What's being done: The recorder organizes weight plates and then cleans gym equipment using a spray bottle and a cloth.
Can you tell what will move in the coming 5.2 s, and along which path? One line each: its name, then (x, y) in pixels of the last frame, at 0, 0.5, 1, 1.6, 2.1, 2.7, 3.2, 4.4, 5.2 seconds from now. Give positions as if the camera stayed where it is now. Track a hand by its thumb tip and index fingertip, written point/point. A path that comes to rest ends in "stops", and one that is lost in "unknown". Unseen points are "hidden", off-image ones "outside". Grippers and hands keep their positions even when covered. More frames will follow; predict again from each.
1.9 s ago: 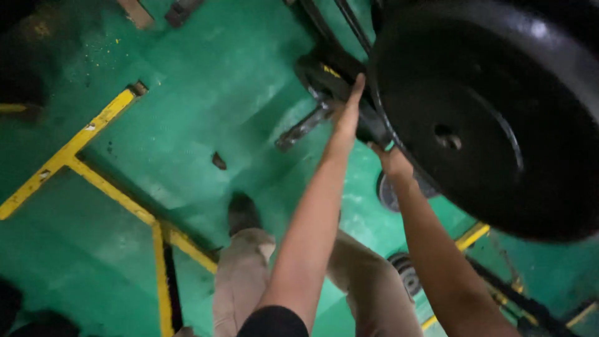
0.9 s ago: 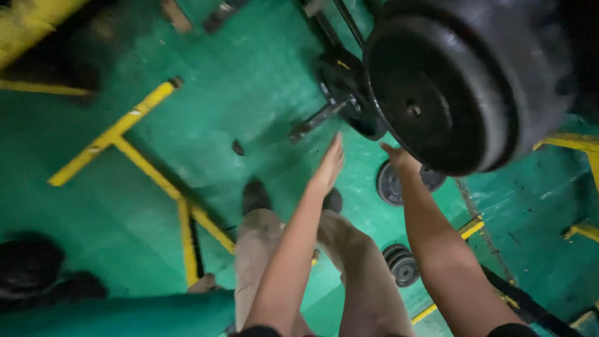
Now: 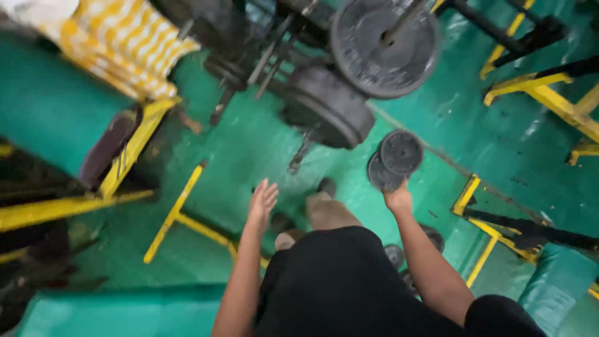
shiny black lettered weight plate: (386, 39) (386, 39) (385, 41) (385, 35) (390, 23) (394, 17) outside (408, 234) (425, 237)
left hand: (264, 184)/(267, 179) (286, 126)/(289, 123) (338, 22)/(326, 18) outside outside outside outside (403, 183)/(404, 176) (419, 210)/(412, 203)
right hand: (382, 187)/(410, 175) (418, 122)/(435, 118) (426, 56)/(426, 72) (434, 55)/(435, 52) (429, 48)/(437, 43) (437, 41)/(440, 39) (471, 12)/(484, 9) (424, 274)/(430, 273) (438, 265)/(427, 270)

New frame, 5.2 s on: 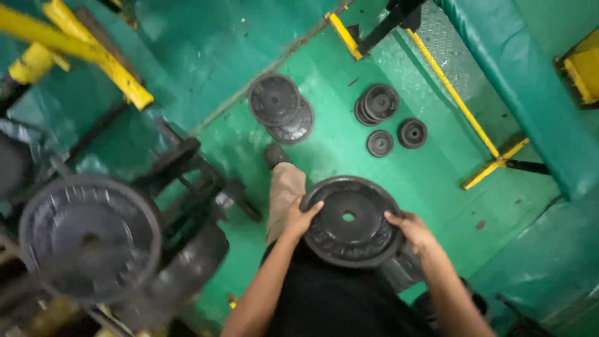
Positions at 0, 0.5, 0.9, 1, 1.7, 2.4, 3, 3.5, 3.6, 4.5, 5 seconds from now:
shiny black lettered weight plate: (350, 220) (320, 156) (321, 98) (326, 85) (316, 72) (311, 82) (303, 83) stops
left hand: (321, 204)/(314, 198) (294, 136)/(293, 139) (259, 152)/(259, 151) (251, 175)/(248, 180) (257, 201)/(255, 204) (254, 214)/(254, 208) (244, 195)/(247, 194) (247, 145)/(248, 141) (245, 143)/(247, 139) (291, 203)/(277, 195) (265, 305)/(253, 296)
right hand: (386, 210)/(390, 209) (341, 136)/(351, 136) (320, 96)/(334, 79) (324, 86)/(336, 68) (305, 83)/(314, 67) (292, 92)/(290, 71) (298, 99)/(295, 89) (322, 104)/(327, 83) (320, 106)/(325, 82) (369, 139)/(358, 114) (290, 214)/(275, 187)

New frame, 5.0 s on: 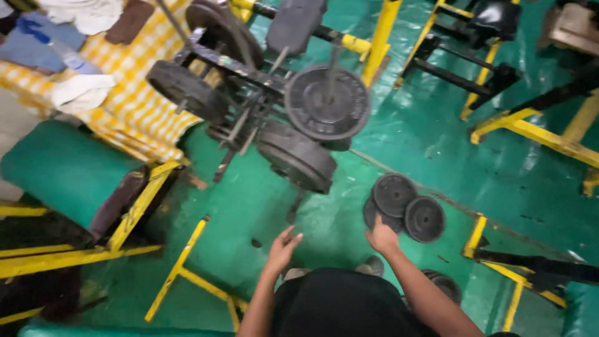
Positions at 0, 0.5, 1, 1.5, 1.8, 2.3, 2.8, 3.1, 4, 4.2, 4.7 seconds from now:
black 25 lb weight plate: (328, 101) (328, 101) (326, 106) (325, 108) (326, 115) (328, 113) (330, 109) (335, 88) (411, 189) (418, 232) (383, 279)
left hand: (300, 236)/(293, 226) (286, 189)/(283, 180) (304, 105)/(279, 99) (302, 101)/(279, 92) (292, 87)/(285, 100) (288, 77)/(286, 96) (286, 77)/(287, 96) (282, 58)/(286, 79) (368, 146)/(353, 156) (393, 184)/(375, 191) (370, 243)/(359, 248)
right hand: (367, 232)/(381, 212) (363, 182)/(379, 169) (365, 102)/(372, 98) (363, 108)/(370, 100) (362, 91)/(364, 101) (359, 77)/(349, 90) (360, 66)/(353, 82) (371, 33)/(364, 51) (468, 172)/(459, 177) (472, 221)/(462, 229) (428, 275)/(419, 280)

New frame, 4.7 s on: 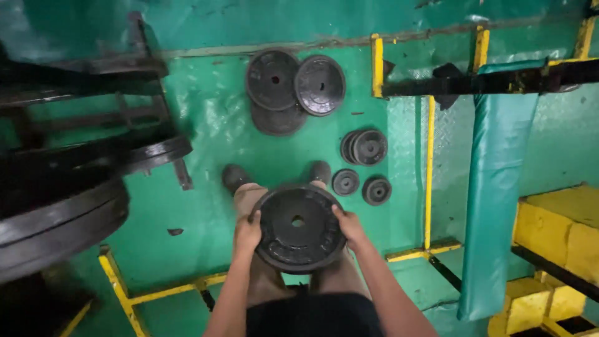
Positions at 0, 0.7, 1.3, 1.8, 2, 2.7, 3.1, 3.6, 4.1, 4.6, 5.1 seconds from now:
black 25 lb weight plate: (299, 226) (301, 179) (298, 162) (294, 138) (295, 136) (292, 149) stops
left hand: (260, 210)/(256, 215) (275, 168)/(271, 170) (269, 156)/(270, 158) (268, 121)/(265, 130) (271, 117)/(262, 125) (260, 180)/(250, 174) (250, 203)/(241, 189) (256, 205)/(249, 196) (250, 250)/(240, 243) (207, 305)/(201, 301) outside
right hand: (334, 206)/(331, 208) (326, 170)/(326, 172) (319, 150)/(319, 155) (323, 128)/(322, 139) (324, 126)/(322, 138) (347, 175)/(348, 181) (356, 254)/(357, 249) (364, 289)/(369, 284) (417, 224)/(415, 220) (321, 204)/(322, 196) (248, 225)/(250, 213)

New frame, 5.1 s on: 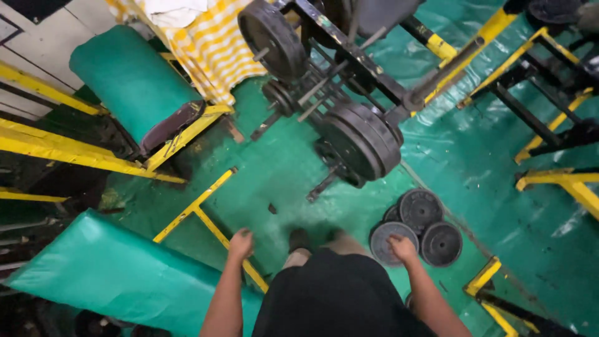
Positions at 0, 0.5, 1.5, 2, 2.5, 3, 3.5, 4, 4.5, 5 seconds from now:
white cleaning cloth: (176, 11) (177, 4) outside (216, 43) (293, 104) (295, 121) (239, 102) (187, 90) (253, 120) (260, 116)
left hand: (252, 231)/(250, 228) (261, 228)/(257, 228) (177, 2)/outside (211, 46)/(208, 39) (275, 98)/(275, 89) (273, 134)/(276, 96) (211, 109)/(212, 100) (187, 76)/(196, 71) (238, 93)/(241, 90) (262, 113)/(258, 106)
right hand: (387, 238)/(389, 235) (382, 203)/(379, 204) (281, 113)/(282, 114) (274, 107)/(275, 109) (295, 100)/(293, 111) (287, 120)/(285, 119) (253, 70)/(255, 74) (212, 80)/(222, 64) (247, 96)/(248, 95) (265, 125)/(272, 103)

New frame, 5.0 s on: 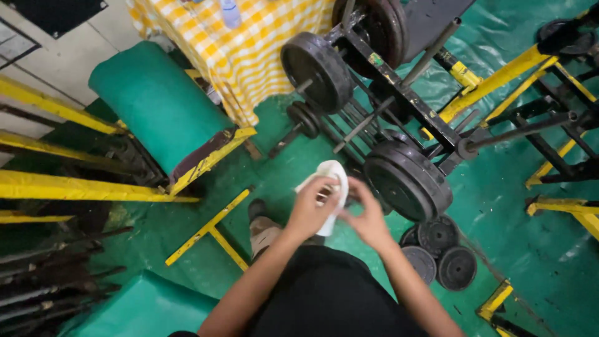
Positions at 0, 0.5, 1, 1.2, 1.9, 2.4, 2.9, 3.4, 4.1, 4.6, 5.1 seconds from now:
white cleaning cloth: (328, 190) (321, 201) (294, 182) (301, 176) (308, 167) (296, 176) (274, 141) (272, 144) (257, 99) (304, 46) (291, 106)
spray bottle with blue nozzle: (230, 13) (230, 13) (230, 13) (230, 13) (230, 13) (230, 13) (230, 13) (230, 13) (230, 13) (228, 8) (246, 97)
left hand: (336, 192)/(330, 183) (309, 196)/(305, 171) (287, 186)/(276, 177) (280, 181)/(270, 175) (255, 166)/(249, 166) (258, 150)/(257, 151) (272, 145)/(272, 142) (278, 152)/(275, 114) (237, 76)/(218, 58) outside (243, 41)/(237, 34)
right hand: (337, 204)/(344, 181) (332, 186)/(329, 185) (313, 163)/(312, 165) (314, 161)/(317, 160) (366, 159)/(372, 158) (334, 159)/(333, 172) (287, 171)/(280, 160) (286, 135)/(276, 117) (263, 81)/(261, 71) (321, 20)/(298, 20) (310, 89)/(294, 85)

